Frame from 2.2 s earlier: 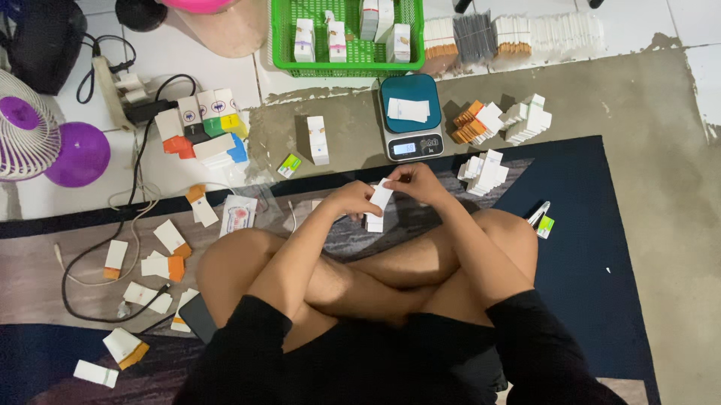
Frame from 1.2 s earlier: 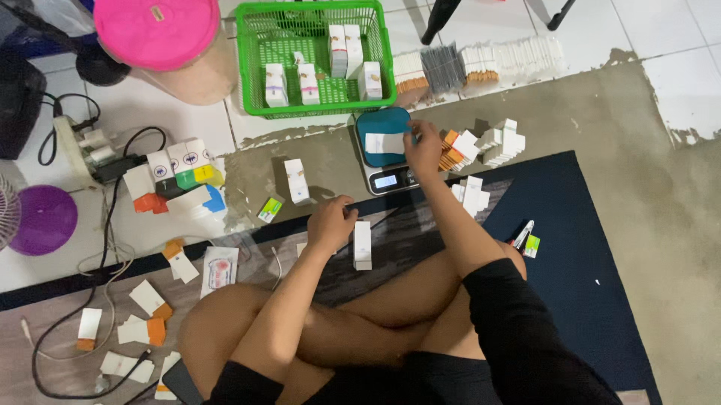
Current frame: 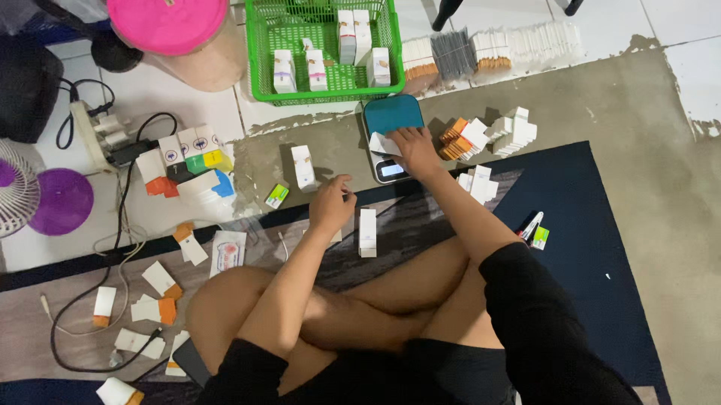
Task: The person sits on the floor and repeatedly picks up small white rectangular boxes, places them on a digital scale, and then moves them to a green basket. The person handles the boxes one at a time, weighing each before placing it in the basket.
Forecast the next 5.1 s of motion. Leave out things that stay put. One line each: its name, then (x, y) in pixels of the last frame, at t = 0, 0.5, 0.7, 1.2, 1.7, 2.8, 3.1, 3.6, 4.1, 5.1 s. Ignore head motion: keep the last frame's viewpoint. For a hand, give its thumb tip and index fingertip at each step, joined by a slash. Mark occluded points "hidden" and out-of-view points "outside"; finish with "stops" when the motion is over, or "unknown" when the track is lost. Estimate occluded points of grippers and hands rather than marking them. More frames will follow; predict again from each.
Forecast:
bunch of white cards: (385, 144) (373, 216) (373, 226) (370, 228) (372, 227) (371, 227) (370, 224) (363, 214) (377, 207) (480, 185)
left hand: (350, 193)/(349, 179) (366, 220)/(365, 212) (365, 233)/(363, 226) (359, 236)/(358, 227) (366, 230)/(358, 227) (358, 235)/(360, 226) (359, 231)/(360, 226) (368, 215)/(362, 217) (371, 210)/(366, 205) (372, 212)/(365, 196)
right hand: (394, 158)/(388, 137) (381, 222)/(378, 216) (385, 230)/(381, 224) (383, 236)/(379, 224) (383, 236)/(377, 224) (384, 234)/(379, 223) (386, 230)/(382, 224) (385, 222)/(385, 218) (396, 212)/(398, 209) (499, 185)/(500, 185)

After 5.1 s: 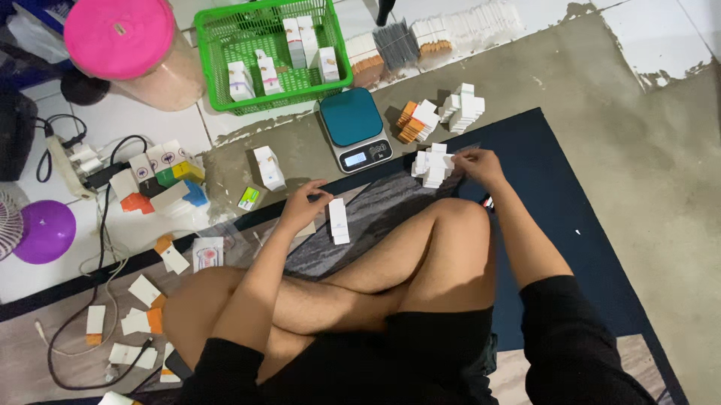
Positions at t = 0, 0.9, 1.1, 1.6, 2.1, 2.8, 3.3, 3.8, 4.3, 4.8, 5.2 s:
bunch of white cards: hidden hidden hidden hidden hidden hidden hidden hidden (335, 224) (339, 187) (361, 82)
left hand: (330, 195)/(325, 183) (341, 246)/(323, 240) (339, 246)/(323, 239) (333, 243)/(323, 242) (334, 243)/(323, 241) (332, 242)/(322, 243) (332, 242)/(323, 240) (333, 241)/(323, 243) (332, 241)/(323, 244) (324, 238)/(311, 233) (323, 225)/(313, 227)
right hand: (454, 157)/(456, 157) (340, 213)/(329, 203) (336, 216)/(327, 206) (338, 221)/(344, 207) (338, 226)/(334, 203) (336, 227)/(329, 205) (335, 217)/(334, 205) (335, 216)/(336, 206) (333, 215)/(332, 208) (344, 178)/(344, 176) (370, 81)/(368, 84)

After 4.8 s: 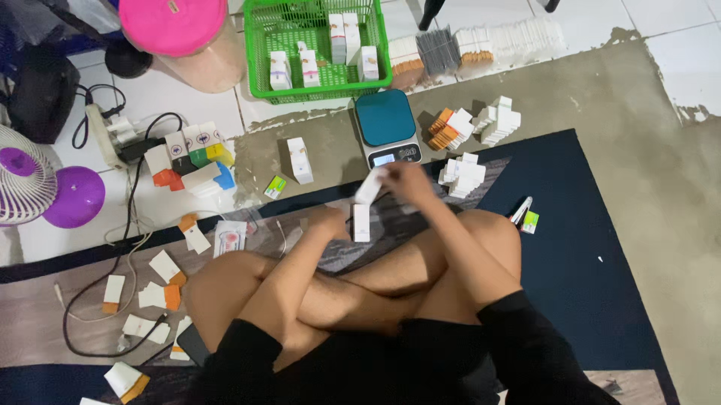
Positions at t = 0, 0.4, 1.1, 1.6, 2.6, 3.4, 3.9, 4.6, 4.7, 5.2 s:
bunch of white cards: (371, 186) (407, 84) (389, 118) stops
thin white card: hidden hidden hidden (359, 222) (388, 115) hidden hidden hidden hidden hidden
few white cards: hidden hidden hidden hidden hidden hidden hidden (365, 224) (363, 222) (366, 168)
left hand: (350, 234)/(337, 228) (350, 221)/(339, 223) (343, 221)/(336, 225) (341, 220)/(335, 224) (348, 213)/(341, 220) (349, 214)/(339, 219) (348, 216)/(338, 224) (348, 214)/(339, 224) (358, 222)/(346, 219) (360, 178)/(351, 174)
right hand: (380, 177)/(379, 175) (419, 84)/(417, 86) (362, 217)/(363, 207) (363, 212)/(361, 208) (401, 111)/(407, 108) (366, 214)/(366, 204) (366, 217)/(367, 207) (367, 215)/(368, 211) (368, 210)/(366, 206) (378, 162)/(384, 159)

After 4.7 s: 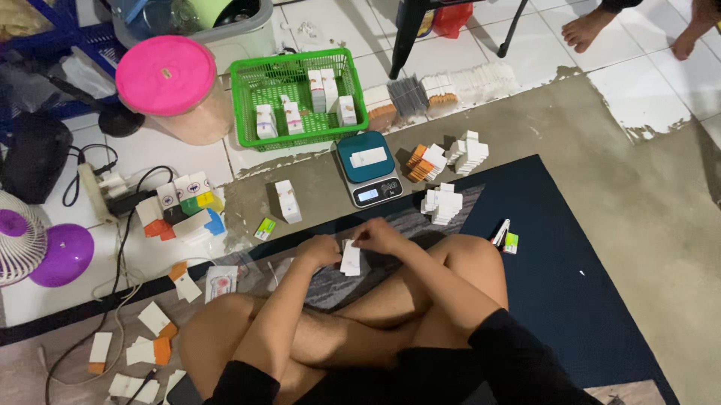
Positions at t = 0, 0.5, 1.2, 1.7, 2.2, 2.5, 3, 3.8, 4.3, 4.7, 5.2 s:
bunch of white cards: (368, 156) (368, 156) (368, 156) (368, 156) (368, 156) (368, 156) (368, 156) (368, 156) (368, 156) (365, 160) (341, 219)
few white cards: (350, 255) (349, 205) (343, 208) (330, 197) (326, 195) (332, 198) (338, 202) (350, 254) (351, 252) hidden hidden
thin white card: hidden hidden hidden (351, 204) (367, 151) (364, 153) hidden hidden hidden hidden hidden
left hand: (345, 257)/(335, 255) (344, 214)/(336, 211) (337, 206)/(334, 208) (324, 199)/(324, 203) (321, 196)/(320, 197) (328, 198)/(326, 200) (337, 204)/(335, 200) (350, 255)/(340, 261) (346, 254)/(337, 260) (339, 235)/(329, 237) (338, 226)/(332, 207)
right hand: (354, 244)/(353, 240) (360, 198)/(366, 195) (352, 199)/(363, 205) (356, 194)/(367, 201) (373, 141)/(378, 145) (373, 148)/(383, 137) (339, 194)/(343, 196) (350, 242)/(353, 242) (356, 238)/(358, 231) (363, 185)/(363, 143) (353, 222)/(353, 219)

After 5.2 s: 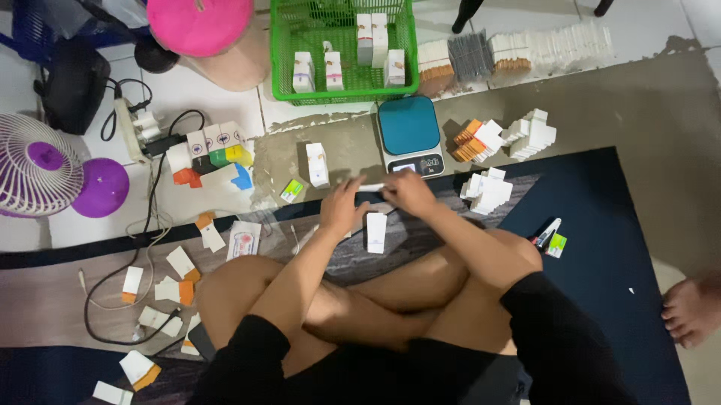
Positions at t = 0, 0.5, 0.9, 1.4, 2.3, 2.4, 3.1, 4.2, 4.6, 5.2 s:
bunch of white cards: (371, 188) (365, 201) (366, 202) (370, 202) (367, 205) (374, 202) (405, 217) hidden hidden hidden
left hand: (366, 199)/(362, 177) (355, 207)/(354, 202) (358, 207)/(356, 205) (360, 200)/(355, 202) (371, 200)/(362, 205) (373, 203)/(368, 201) (399, 228)/(393, 202) (359, 229)/(354, 233) (364, 233)/(360, 233) (369, 239)/(359, 237)
right hand: (383, 194)/(383, 192) (381, 201)/(379, 197) (380, 203)/(378, 198) (379, 202)/(377, 197) (386, 208)/(391, 208) (380, 221)/(390, 195) (418, 225)/(417, 220) (412, 220)/(411, 216) (389, 226)/(395, 220) (377, 226)/(376, 217)

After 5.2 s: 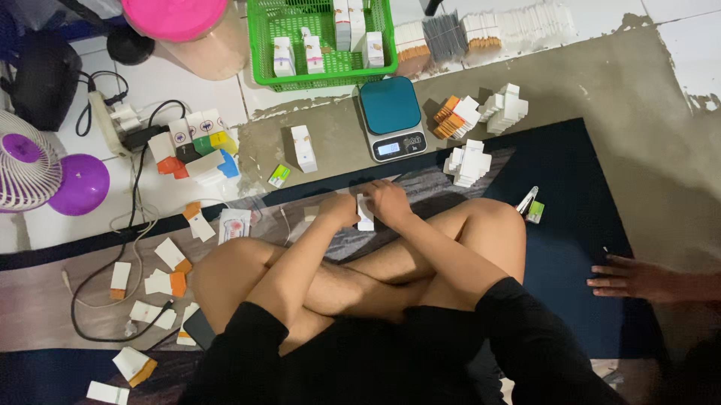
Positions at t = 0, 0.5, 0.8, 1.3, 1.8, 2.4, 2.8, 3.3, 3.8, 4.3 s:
bunch of white cards: (365, 210) (388, 146) (398, 104) (397, 108) (397, 108) (379, 130) (355, 180) stops
left hand: (360, 216)/(350, 216) (349, 203)/(340, 205) (353, 201)/(342, 207) (360, 197)/(344, 210) (369, 206)/(351, 207) (358, 179)/(346, 172) (347, 183)/(345, 180) (341, 189)/(340, 189) (338, 189)/(340, 191) (354, 180)/(342, 183)
right hand: (367, 203)/(365, 194) (399, 142)/(402, 138) (408, 102)/(427, 95) (423, 121)/(423, 111) (419, 120)/(416, 113) (392, 141)/(386, 135) (364, 183)/(360, 179) (365, 187)/(361, 182) (366, 184)/(364, 181) (365, 187)/(369, 183)

